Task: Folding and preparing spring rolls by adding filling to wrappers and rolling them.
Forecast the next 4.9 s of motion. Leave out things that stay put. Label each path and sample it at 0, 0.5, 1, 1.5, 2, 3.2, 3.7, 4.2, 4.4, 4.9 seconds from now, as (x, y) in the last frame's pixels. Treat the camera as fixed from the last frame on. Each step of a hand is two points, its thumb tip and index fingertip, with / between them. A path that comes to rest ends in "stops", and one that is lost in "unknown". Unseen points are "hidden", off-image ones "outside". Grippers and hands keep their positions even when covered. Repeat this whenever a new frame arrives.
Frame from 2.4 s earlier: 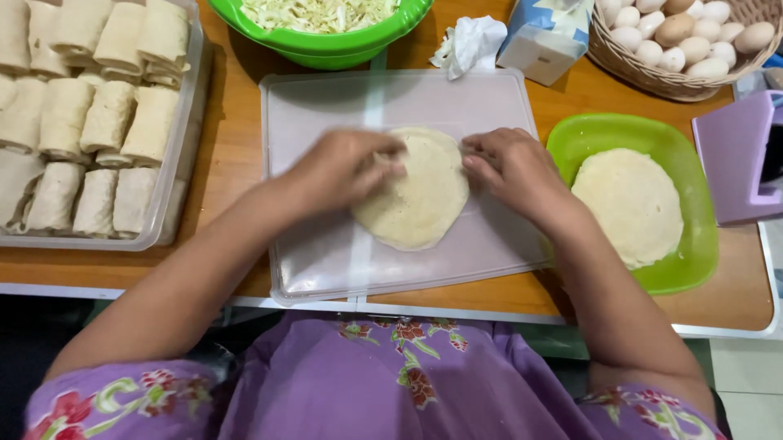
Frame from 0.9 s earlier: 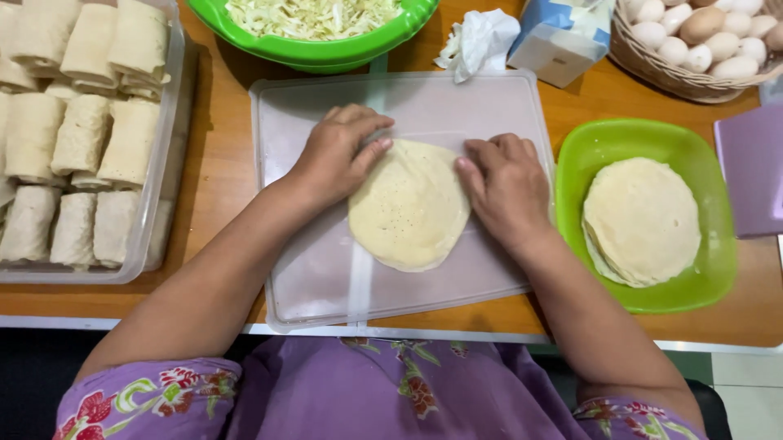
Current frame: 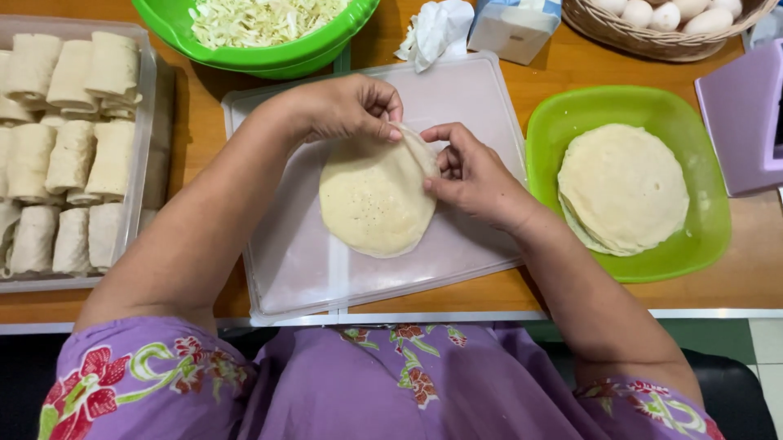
round spring roll wrapper: (378, 196) (380, 192) (387, 188) (388, 185) (390, 196) (394, 189) stops
left hand: (400, 141)/(394, 132) (397, 123)/(399, 105) (420, 270)/(417, 238) (418, 231)/(412, 222) (407, 211)/(406, 207) (316, 85)/(327, 74) (319, 80)/(327, 65) (325, 78)/(334, 63) stops
right hand: (424, 188)/(421, 143) (436, 177)/(436, 130) (443, 200)/(442, 191) (428, 242)/(431, 209) (435, 215)/(429, 204) (379, 60)/(377, 50) outside (286, 4)/outside (293, 2)/outside outside

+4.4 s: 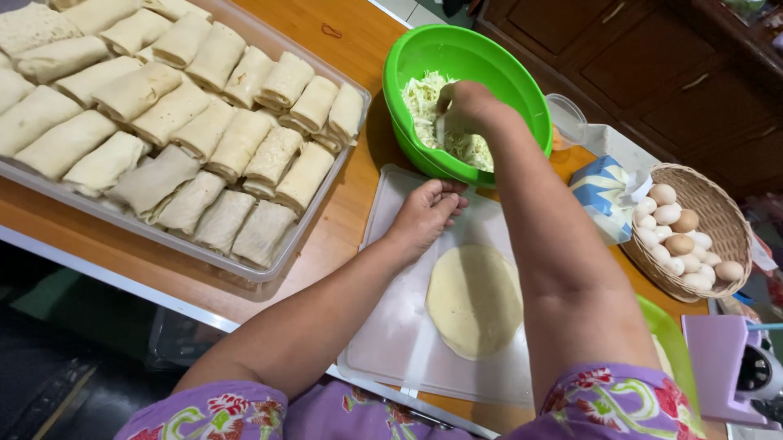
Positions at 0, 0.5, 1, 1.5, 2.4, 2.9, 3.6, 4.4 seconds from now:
pinch of shredded cabbage: (443, 126) (495, 98) (503, 252) (465, 311) (475, 315) (467, 312) (466, 330) (466, 330)
translucent plastic lid: (450, 291) (450, 291) (450, 291) (450, 291) (450, 291) (450, 291) (461, 300) (474, 324)
left hand: (457, 196)/(464, 191) (459, 196)/(465, 190) (489, 229)/(493, 223) (474, 306)/(479, 295) (466, 320)/(474, 299) (463, 323)/(474, 298) (443, 238)/(442, 207) (490, 273)/(515, 241)
right hand: (444, 128)/(441, 112) (499, 92)/(506, 87) (526, 253)/(529, 246) (482, 325)/(487, 314) (493, 322)/(499, 311) (480, 326)/(494, 312) (510, 306)/(536, 277) (639, 308)/(640, 287)

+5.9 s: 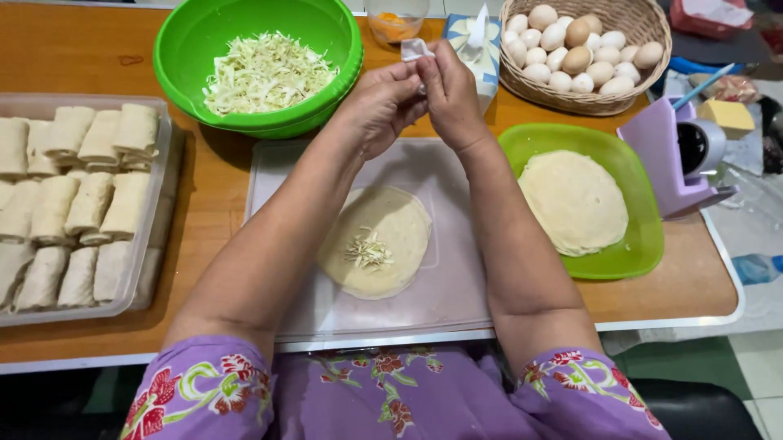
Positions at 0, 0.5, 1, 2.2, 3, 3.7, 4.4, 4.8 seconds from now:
crumpled white tissue: (417, 54) (435, 54) (449, 42) (428, 84) (449, 97) (408, 68) (452, 57) (392, 68)
left hand: (415, 72)/(431, 70) (382, 32)/(467, 63) (334, 38)/(417, 41) (347, 51)/(455, 90) (364, 53)/(440, 34) (415, 78)/(442, 73) (422, 81)/(426, 63) (386, 59)/(409, 44)
right hand: (421, 60)/(422, 61) (452, 47)/(447, 63) (467, 51)/(453, 53) (427, 84)/(424, 81) (497, 48)/(437, 54) (436, 65)/(416, 53) (486, 55)/(445, 40) (391, 109)/(388, 55)

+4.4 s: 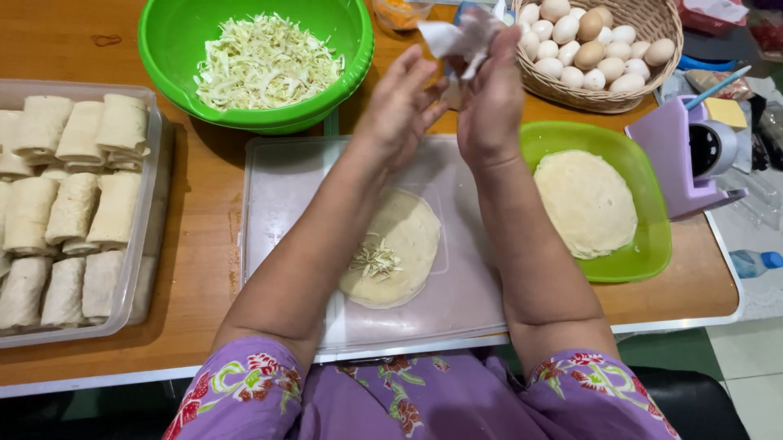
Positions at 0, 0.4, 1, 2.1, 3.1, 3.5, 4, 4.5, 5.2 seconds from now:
pinch of shredded cabbage: (376, 259) (376, 259) (376, 259) (376, 259) (376, 259) (376, 259) (376, 259) (376, 259) (373, 229)
crumpled white tissue: (462, 39) (395, 49) (408, 32) (396, 70) (428, 78) (417, 83) (428, 110) (404, 76) (404, 76)
left hand: (429, 64)/(432, 44) (390, 39)/(415, 22) (371, 38)/(404, 35) (375, 43)/(400, 37) (420, 70)/(432, 53) (406, 74)/(418, 55) (428, 98)/(424, 97) (368, 189)/(376, 166) (370, 262)/(370, 198)
right hand: (504, 38)/(457, 20) (397, 97)/(393, 35) (505, 35)/(427, 12) (405, 97)/(385, 68) (446, 74)/(445, 61) (660, 25)/(660, 15) (667, 67)/(676, 44) (459, 98)/(452, 77) (386, 259)/(379, 187)

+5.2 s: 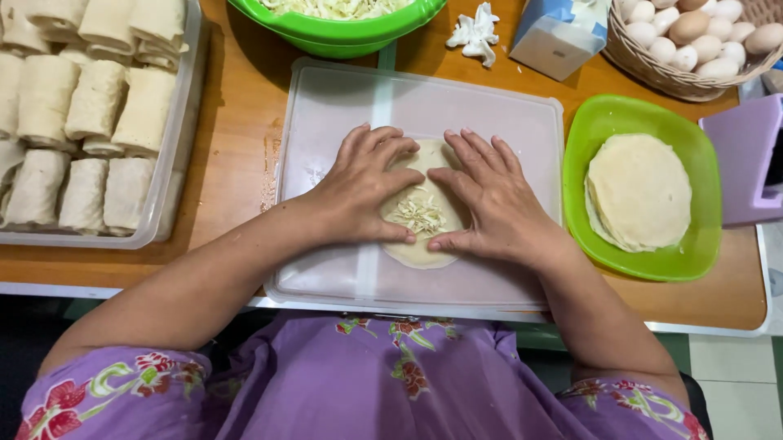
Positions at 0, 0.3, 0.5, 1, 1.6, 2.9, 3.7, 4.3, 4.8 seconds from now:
round spring roll wrapper: (423, 203) (423, 203) (423, 203) (432, 184) stops
left hand: (409, 245)/(420, 177) (410, 238)/(416, 193) (414, 233)/(415, 185) (397, 249)/(392, 235) (413, 239)/(407, 226) (419, 201)/(433, 190) (434, 263)/(451, 217) (428, 231)/(452, 211) (432, 230)/(452, 212)
right hand: (431, 248)/(435, 169) (432, 236)/(432, 196) (437, 236)/(438, 188) (443, 256)/(440, 241) (432, 257)/(446, 221) (448, 203)/(446, 196) (473, 240)/(471, 212) (469, 240)/(477, 208) (493, 214)/(489, 204)

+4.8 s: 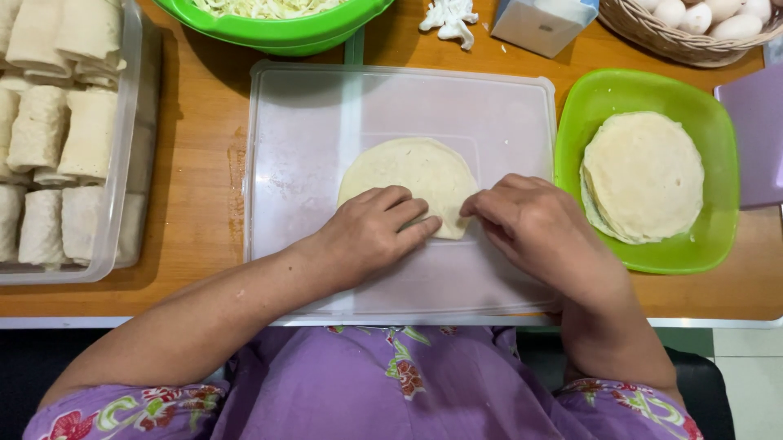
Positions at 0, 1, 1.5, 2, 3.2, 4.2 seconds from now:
left hand: (414, 239)/(433, 220) (424, 273)/(437, 230) (417, 253)/(441, 185) (415, 242)/(437, 187) (433, 163)/(443, 152) (386, 235)/(413, 211)
right hand: (477, 222)/(472, 213) (464, 241)/(461, 235) (445, 244)/(435, 231) (431, 243)/(428, 229) (431, 255)/(412, 231) (452, 221)/(445, 209)

